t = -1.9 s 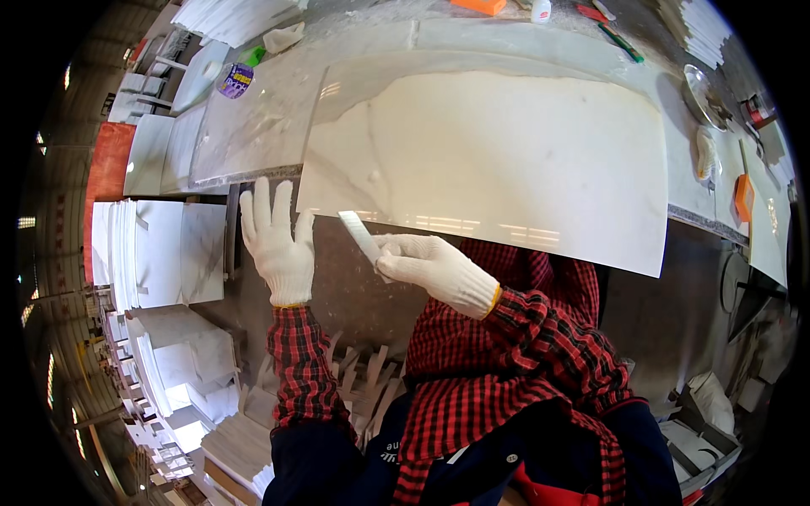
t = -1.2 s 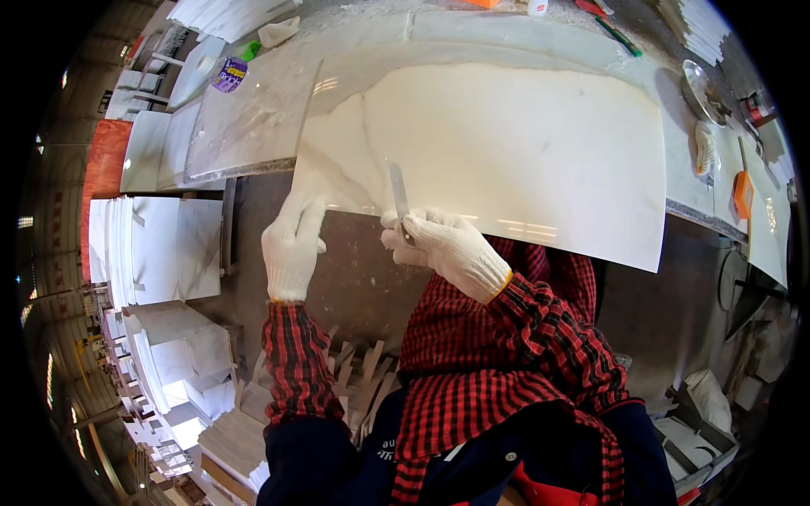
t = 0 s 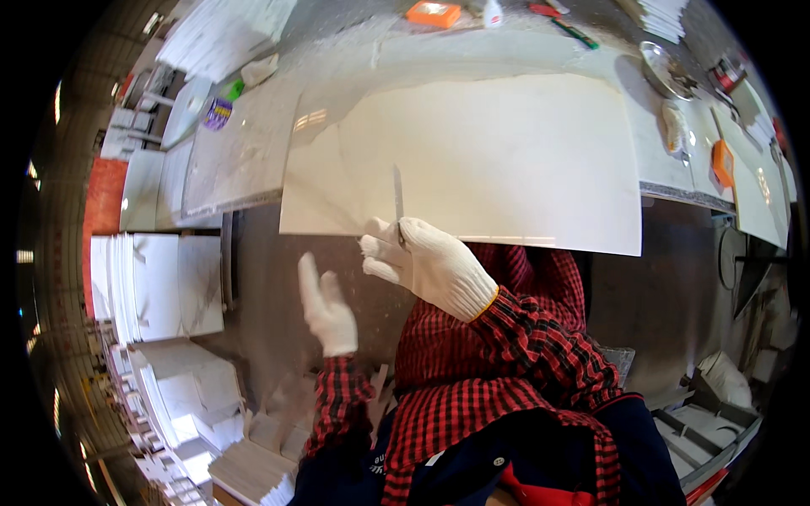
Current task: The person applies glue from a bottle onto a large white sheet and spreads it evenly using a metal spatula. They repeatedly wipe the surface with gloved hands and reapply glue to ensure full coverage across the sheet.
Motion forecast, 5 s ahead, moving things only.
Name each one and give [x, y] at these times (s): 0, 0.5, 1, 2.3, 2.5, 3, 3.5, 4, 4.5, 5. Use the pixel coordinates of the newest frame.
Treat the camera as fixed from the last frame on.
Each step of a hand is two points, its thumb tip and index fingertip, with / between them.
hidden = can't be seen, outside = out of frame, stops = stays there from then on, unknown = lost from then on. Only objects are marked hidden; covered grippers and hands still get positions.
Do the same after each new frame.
thin metal blade spatula: [399, 199] [659, 190] [684, 220] [676, 215] [674, 213] [677, 213] [675, 209] [680, 174] [694, 220] [663, 184]
left hand: [332, 274]/[307, 258] [503, 187]/[515, 161] [597, 197]/[608, 161] [527, 94]/[517, 61] [532, 101]/[523, 65] [295, 179]/[285, 179] [339, 177]/[315, 150] [562, 173]/[576, 128] [556, 76]/[561, 43] [532, 77]/[526, 39]
right hand: [412, 218]/[393, 229] [645, 207]/[629, 195] [673, 230]/[659, 219] [663, 223]/[649, 214] [665, 221]/[649, 213] [666, 220]/[649, 210] [666, 221]/[649, 212] [675, 195]/[665, 193] [685, 235]/[675, 231] [663, 208]/[659, 201]

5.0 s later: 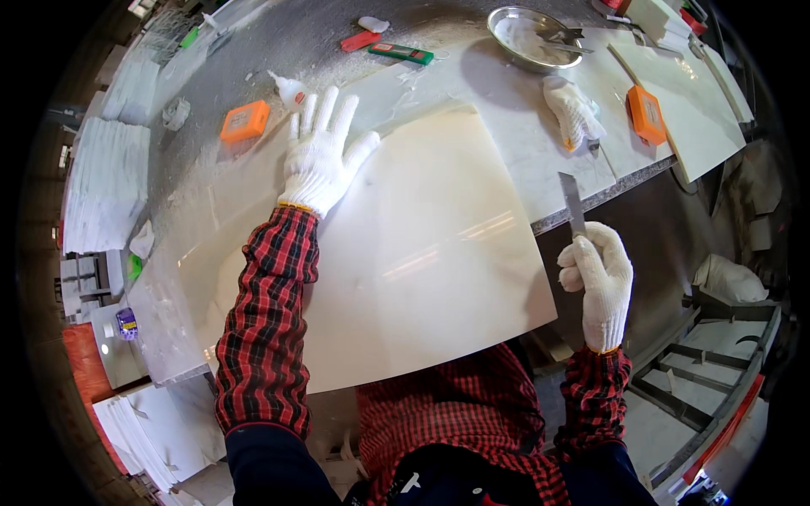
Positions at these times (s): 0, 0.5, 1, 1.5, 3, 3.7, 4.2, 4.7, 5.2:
thin metal blade spatula: [573, 206] [477, 214] [431, 167] [392, 178] [487, 198] [430, 176] [465, 279] [575, 251] [474, 322]
left hand: [373, 145]/[349, 99] [344, 149]/[326, 117] [292, 162]/[281, 142] [289, 161]/[279, 140] [248, 202]/[241, 180] [244, 205]/[237, 183] [239, 232]/[233, 212] [210, 354]/[200, 344] [324, 376]/[334, 353]
right hand: [581, 241]/[575, 229] [498, 232]/[509, 231] [451, 187]/[459, 175] [389, 201]/[391, 178] [496, 225]/[501, 194] [441, 205]/[440, 185] [484, 306]/[476, 275] [570, 286]/[580, 253] [372, 409]/[347, 372]

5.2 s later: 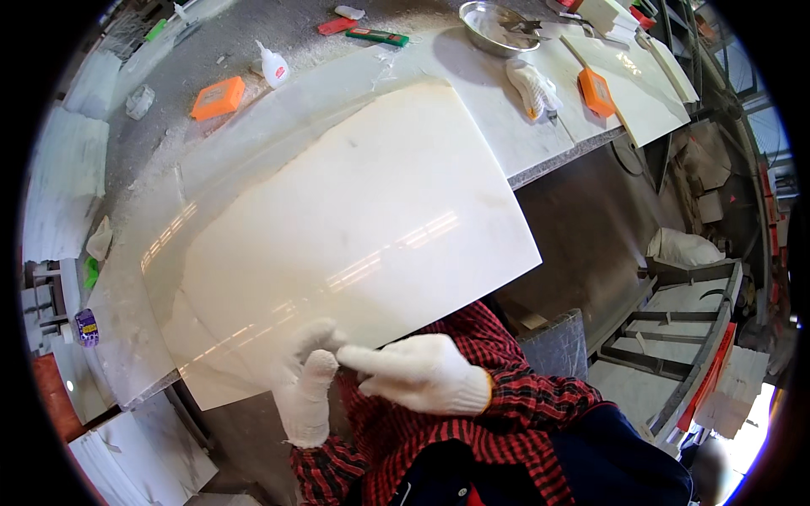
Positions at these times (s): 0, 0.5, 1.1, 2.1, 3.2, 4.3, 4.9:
thin metal blade spatula: [464, 276] [359, 356] [355, 336] [492, 125] [497, 32] [477, 184] [432, 193]
large white marble slab: [335, 231] [335, 231] [335, 231] [335, 231] [335, 231] [337, 224] [322, 223]
left hand: [320, 349]/[322, 329] [340, 348]/[338, 332] [324, 358]/[315, 328] [333, 273]/[325, 219] [276, 323]/[257, 299] [276, 318]/[263, 293] [278, 316]/[268, 293]
right hand: [372, 385]/[342, 344] [365, 373]/[350, 344] [387, 344]/[379, 329] [520, 141]/[509, 137] [520, 48]/[510, 39] [505, 188]/[492, 190] [463, 197]/[452, 198]

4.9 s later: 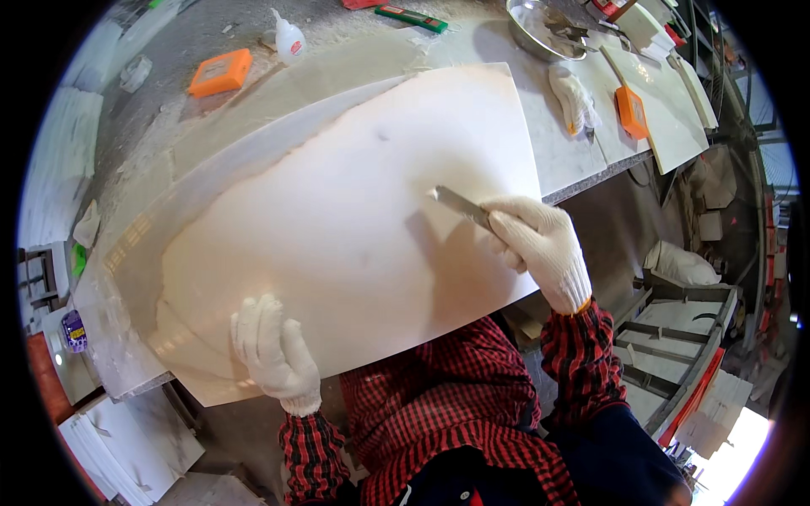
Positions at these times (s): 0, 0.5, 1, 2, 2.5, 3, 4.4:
thin metal blade spatula: [463, 206] [413, 146] [442, 155] [469, 126] [467, 120] stops
small white glue bottle: [289, 39] [289, 39] [289, 39] [289, 39] [289, 39] [276, 37] [348, 191]
left hand: [281, 325]/[272, 302] [283, 328]/[275, 301] [285, 324]/[273, 300] [260, 303]/[240, 275] [299, 73]/[252, 60] [289, 53]/[273, 55] [328, 200]/[325, 207]
right hand: [498, 216]/[483, 214] [456, 159]/[444, 142] [473, 175]/[460, 148] [487, 149]/[480, 130] [481, 146]/[481, 123] stops

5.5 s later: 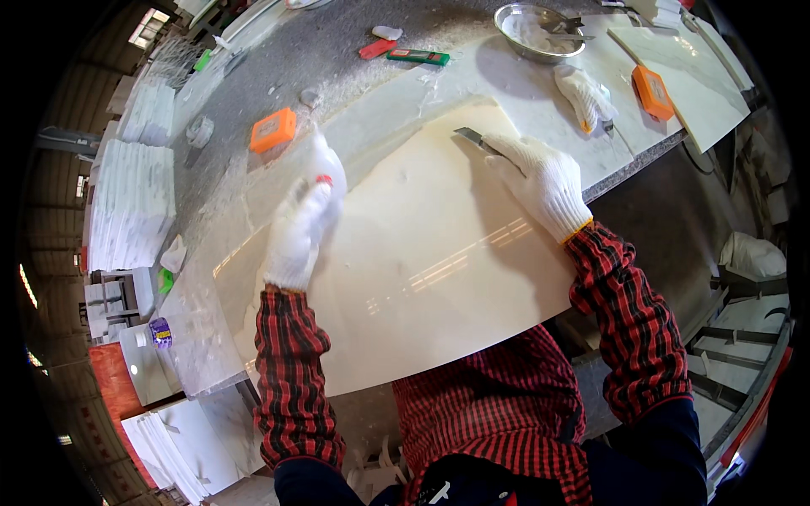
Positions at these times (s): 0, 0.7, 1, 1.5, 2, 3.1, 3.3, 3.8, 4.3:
thin metal blade spatula: [475, 138] [476, 145] [473, 98] [450, 96] [440, 96] [428, 91] [425, 89] [367, 123] [441, 154]
small white glue bottle: [324, 171] [328, 94] stops
left hand: [320, 182]/[328, 172] [338, 103]/[320, 100] [356, 111]/[326, 89] [418, 109]/[406, 69] [389, 118]/[376, 78] [341, 197]/[330, 166] [339, 196]/[332, 167] [343, 188]/[335, 161] [371, 197]/[359, 162]
right hand: [496, 163]/[492, 139] [495, 161]/[490, 141] [496, 104]/[490, 92] [475, 95]/[465, 88] [470, 98]/[458, 87] [470, 122]/[468, 113] [441, 99]/[429, 112] [378, 136]/[374, 138] [509, 126]/[501, 123]

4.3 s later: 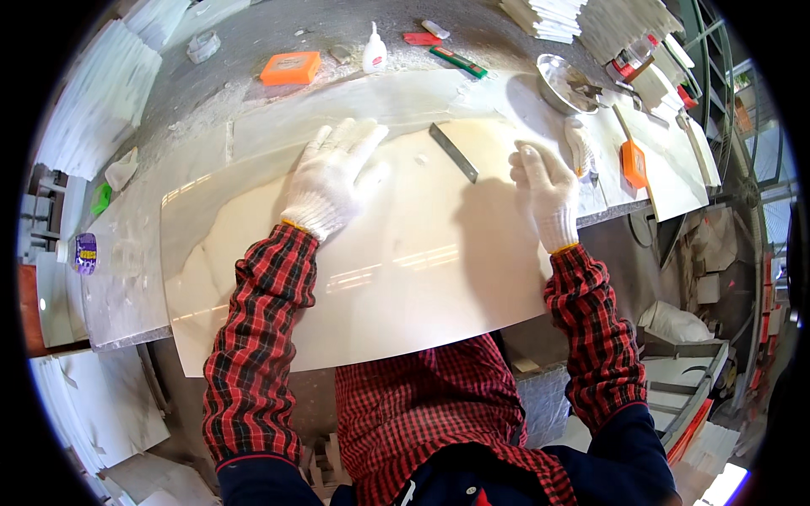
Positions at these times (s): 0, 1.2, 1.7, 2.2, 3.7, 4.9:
thin metal blade spatula: [453, 152] [541, 145] [575, 239] [572, 246] [420, 237] [413, 153]
left hand: [376, 166]/[378, 129] [421, 173]/[421, 115] [415, 198]/[424, 140] [451, 243]/[468, 189] [402, 271]/[404, 258] [388, 171]/[402, 140]
right hand: [526, 149]/[515, 144] [555, 154]/[546, 154] [580, 256]/[578, 240] [577, 264]/[577, 246] [465, 257]/[458, 239] [445, 154]/[431, 149]

